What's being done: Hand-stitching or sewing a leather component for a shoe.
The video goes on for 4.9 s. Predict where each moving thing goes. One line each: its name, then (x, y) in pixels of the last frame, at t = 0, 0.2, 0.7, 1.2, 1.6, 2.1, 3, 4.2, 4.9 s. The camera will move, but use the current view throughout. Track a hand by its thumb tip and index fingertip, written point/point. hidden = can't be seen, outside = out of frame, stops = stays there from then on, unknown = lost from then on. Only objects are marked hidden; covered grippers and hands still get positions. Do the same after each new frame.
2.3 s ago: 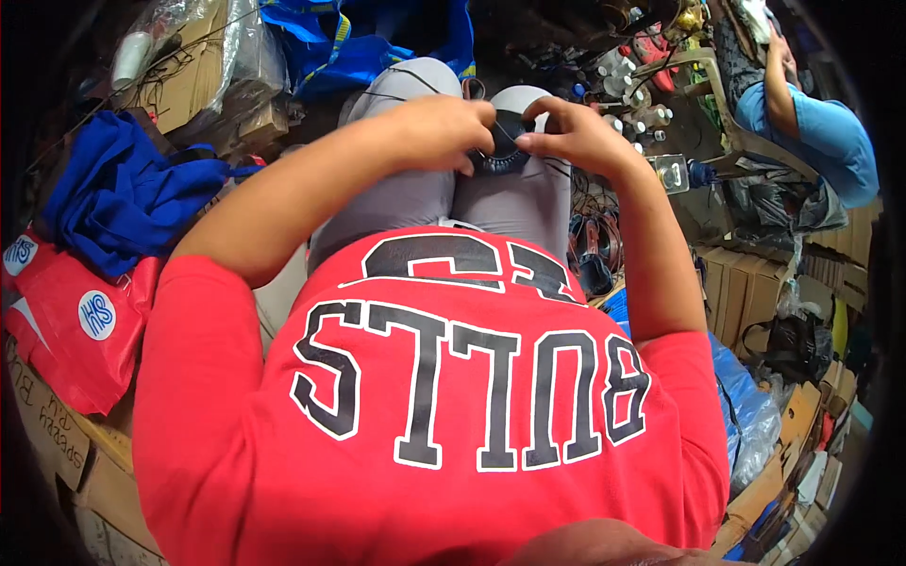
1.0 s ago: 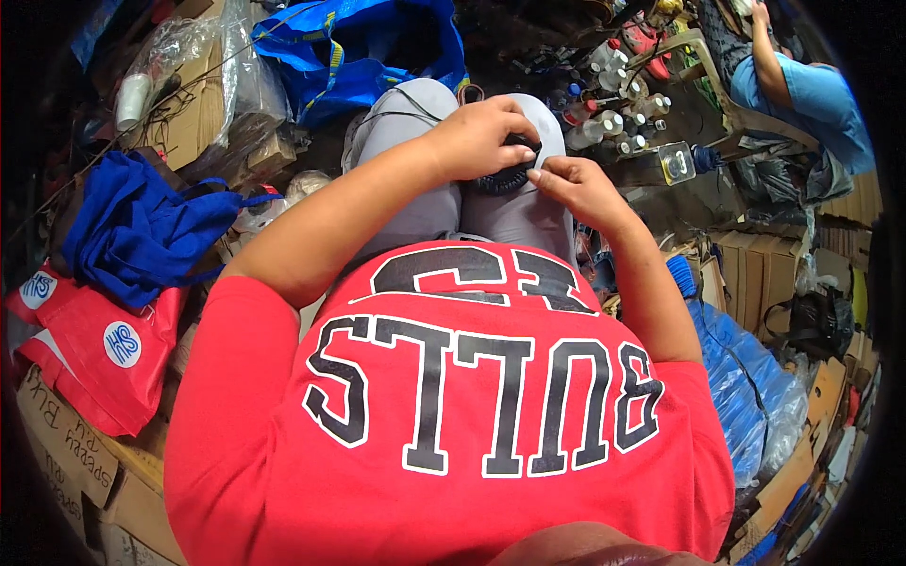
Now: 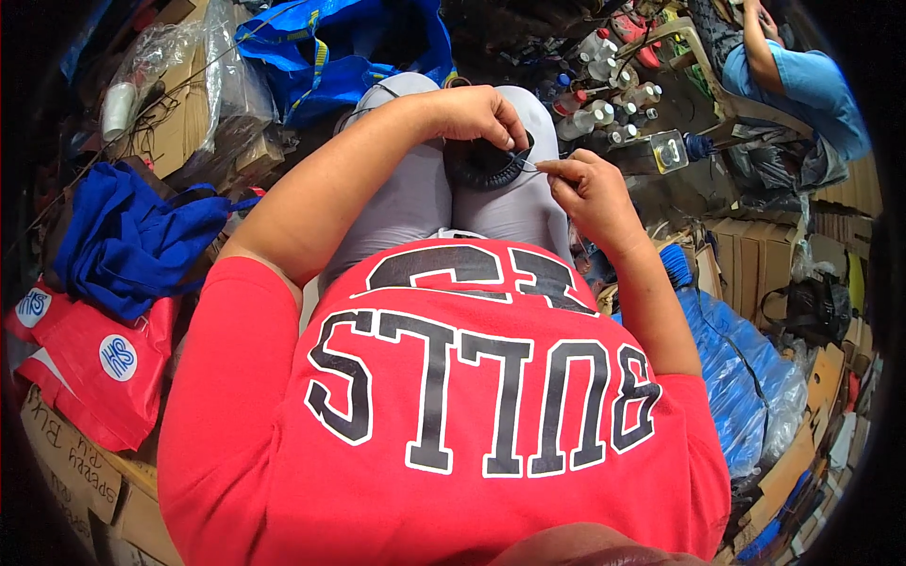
metal sewing needle: hidden hidden hidden hidden (501, 152) (507, 148) (508, 156) (538, 162) (559, 164)
left hand: (509, 149)/(523, 147) (513, 149)/(525, 146) (508, 154)/(527, 150) (508, 151)/(517, 140) (492, 127)/(505, 118) (474, 148)/(491, 142) (484, 148)/(503, 149) (490, 153)/(491, 149) (497, 155)/(495, 150)
right hand: (553, 182)/(543, 168) (550, 183)/(540, 167) (548, 172)/(534, 160) (545, 178)/(534, 162) (531, 170)/(529, 157) (550, 185)/(528, 163) (556, 177)/(525, 161) (540, 167)/(543, 163) (547, 166)/(542, 163)

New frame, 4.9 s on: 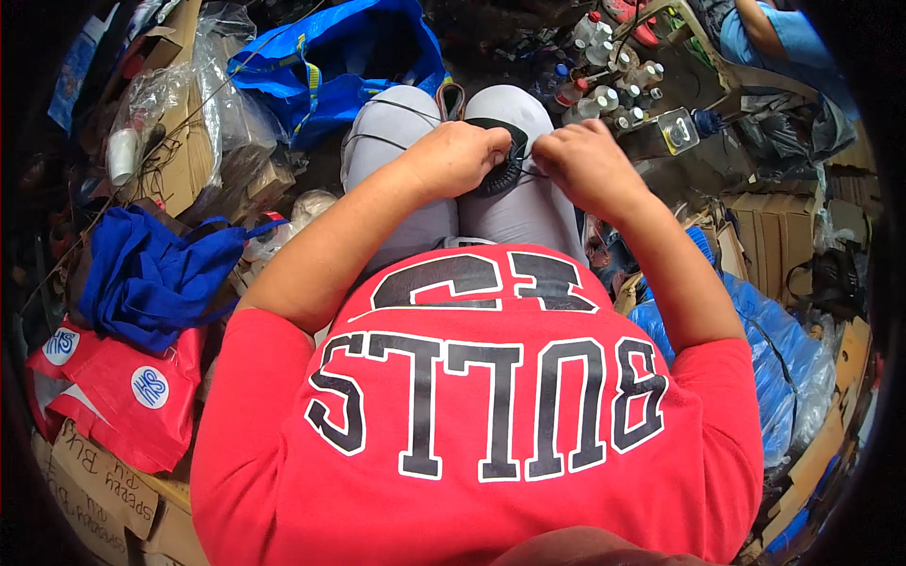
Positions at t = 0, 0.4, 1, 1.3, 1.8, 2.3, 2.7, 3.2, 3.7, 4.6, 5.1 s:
black and brown leather shoe upper: (503, 158) (484, 149) (484, 149) (484, 149) (484, 149) (492, 161) (487, 167) (489, 167) (487, 169) (484, 150) (484, 150)
long black thread: (534, 173) (541, 166) (545, 158) (540, 163) (541, 160) (536, 154) (527, 161) (525, 168) (519, 156) (544, 145) (549, 171)
left hand: (499, 157)/(497, 153) (367, 151)/(370, 148) (238, 114)/(241, 104) (135, 135)/(131, 121) (426, 156)/(411, 159) (497, 156)/(508, 133) (510, 158)/(507, 147) (502, 163)/(514, 158) (497, 159)/(514, 149) (409, 75)/(441, 92) (345, 115)/(351, 93)
right hand: (551, 163)/(545, 160) (590, 164)/(591, 164) (643, 186)/(639, 177) (708, 229)/(716, 218) (563, 161)/(578, 179) (562, 152)/(552, 139) (542, 159)/(536, 153) (540, 178)/(530, 166) (535, 164)/(523, 163) (604, 99)/(578, 105) (614, 171)/(603, 166)

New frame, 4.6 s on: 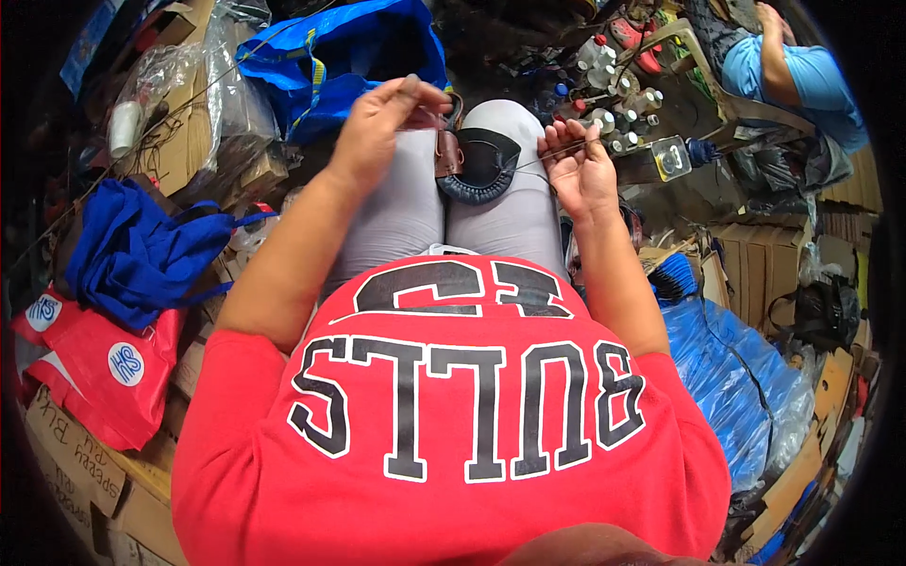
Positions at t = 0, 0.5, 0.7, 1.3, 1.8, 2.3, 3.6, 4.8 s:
black and brown leather shoe upper: (476, 160) (476, 160) (476, 160) (481, 179) (480, 175) stops
metal sewing needle: hidden hidden hidden (568, 202) (517, 174) (520, 181) (516, 175) hidden
long black thread: (535, 161) (539, 188) (536, 185) (537, 185) (524, 183) (528, 187) (527, 181) (525, 188)
left hand: (411, 80)/(440, 100) (344, 113)/(353, 92) (410, 122)/(421, 96) (515, 167)/(512, 157) (501, 162)/(513, 160) (494, 163)/(512, 163) (497, 154)/(510, 152) (468, 171)/(482, 168)
right hand: (600, 121)/(574, 125) (603, 193)/(592, 187) (577, 169)/(572, 162) (575, 218)/(597, 231) (546, 189)/(531, 177) (542, 191)/(529, 180) (523, 183)/(520, 172) (550, 188)/(519, 174)

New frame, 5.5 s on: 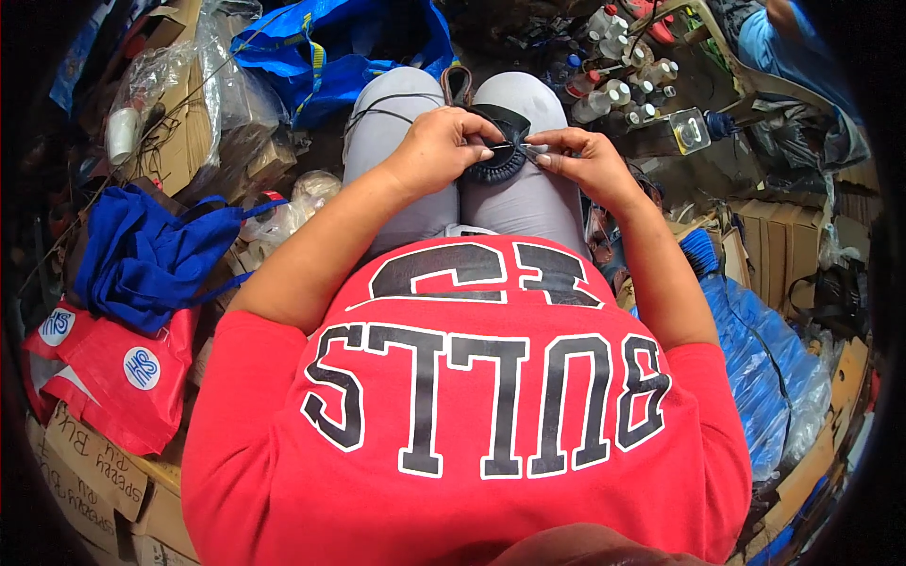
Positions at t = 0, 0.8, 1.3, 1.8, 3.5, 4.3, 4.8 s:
metal sewing needle: (501, 147) (546, 150) (561, 149) (575, 149) hidden hidden hidden
long black thread: (535, 160) (538, 162) (544, 159) (547, 157) (550, 146) (531, 147) (531, 163)
left hand: (488, 155)/(498, 141) (492, 144)/(494, 143) (499, 147)/(498, 140) (387, 143)/(393, 140) (342, 108)/(346, 96) (519, 143)/(515, 139) (503, 154)/(521, 147)
right hand: (540, 162)/(530, 143) (558, 165)/(564, 162) (571, 135)/(571, 128) (603, 158)/(598, 153) (620, 155)/(610, 142) (538, 153)/(535, 144) (544, 166)/(531, 153)

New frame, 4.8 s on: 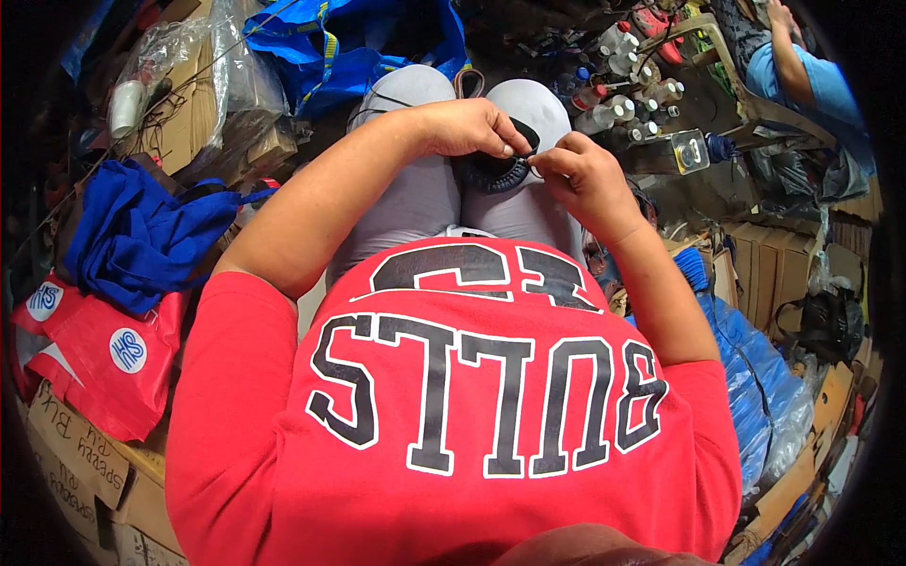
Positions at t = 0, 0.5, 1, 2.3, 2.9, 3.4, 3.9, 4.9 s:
black and brown leather shoe upper: (498, 161) (494, 158) (494, 142) (494, 142) (514, 141) (509, 142) (508, 164) (497, 157)
long black thread: (535, 171) (540, 169) (533, 171) (388, 117) (388, 117) (388, 117) (556, 175) (540, 173)
left hand: (509, 160)/(526, 154) (505, 150)/(521, 141) (440, 175)/(447, 156) (350, 107)/(365, 68) (474, 183)/(484, 160) (493, 180)/(491, 159) (538, 155)/(533, 139) (518, 147)/(536, 144)
right hand: (549, 174)/(537, 161) (555, 160)/(535, 156) (544, 173)/(546, 165) (622, 151)/(624, 120) (539, 153)/(553, 170) (537, 140)/(558, 144) (560, 196)/(581, 212) (558, 184)/(549, 168)

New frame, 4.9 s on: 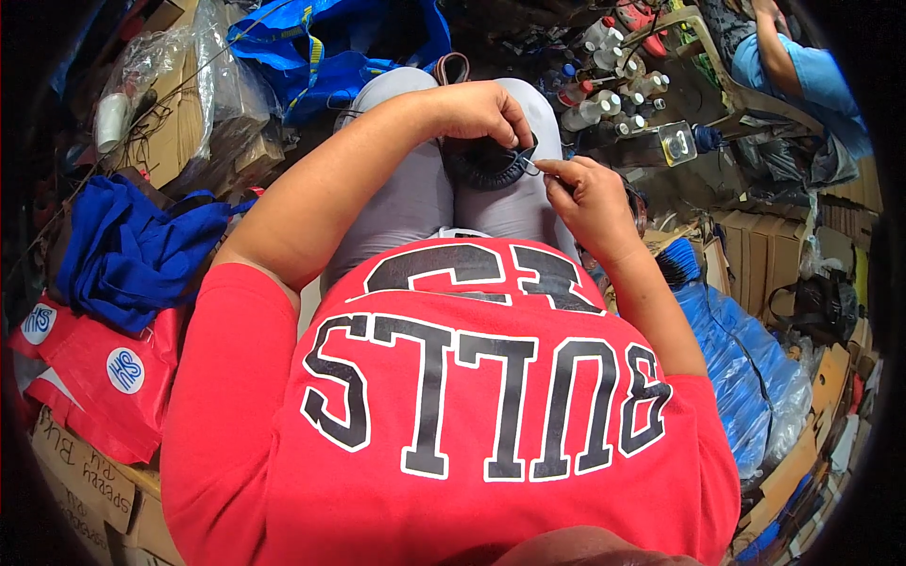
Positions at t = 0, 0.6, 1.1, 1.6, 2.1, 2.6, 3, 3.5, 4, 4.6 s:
metal sewing needle: hidden hidden hidden (503, 154) (491, 157) (502, 150) (503, 152) hidden hidden (546, 154)
left hand: (509, 148)/(526, 144) (512, 147)/(529, 143) (505, 149)/(523, 143) (490, 118)/(508, 109) (459, 160)/(480, 151) (472, 147)/(492, 143) (473, 147)/(491, 145) (492, 144)/(507, 144) (496, 153)/(499, 145) (486, 145)/(489, 142)
right hand: (551, 184)/(541, 168) (553, 165)/(538, 158) (552, 169)/(543, 159) (534, 168)/(527, 154) (537, 188)/(523, 162) (566, 171)/(528, 155) (564, 168)/(529, 155) (554, 170)/(522, 154) (525, 161)/(521, 149) (549, 170)/(555, 167)

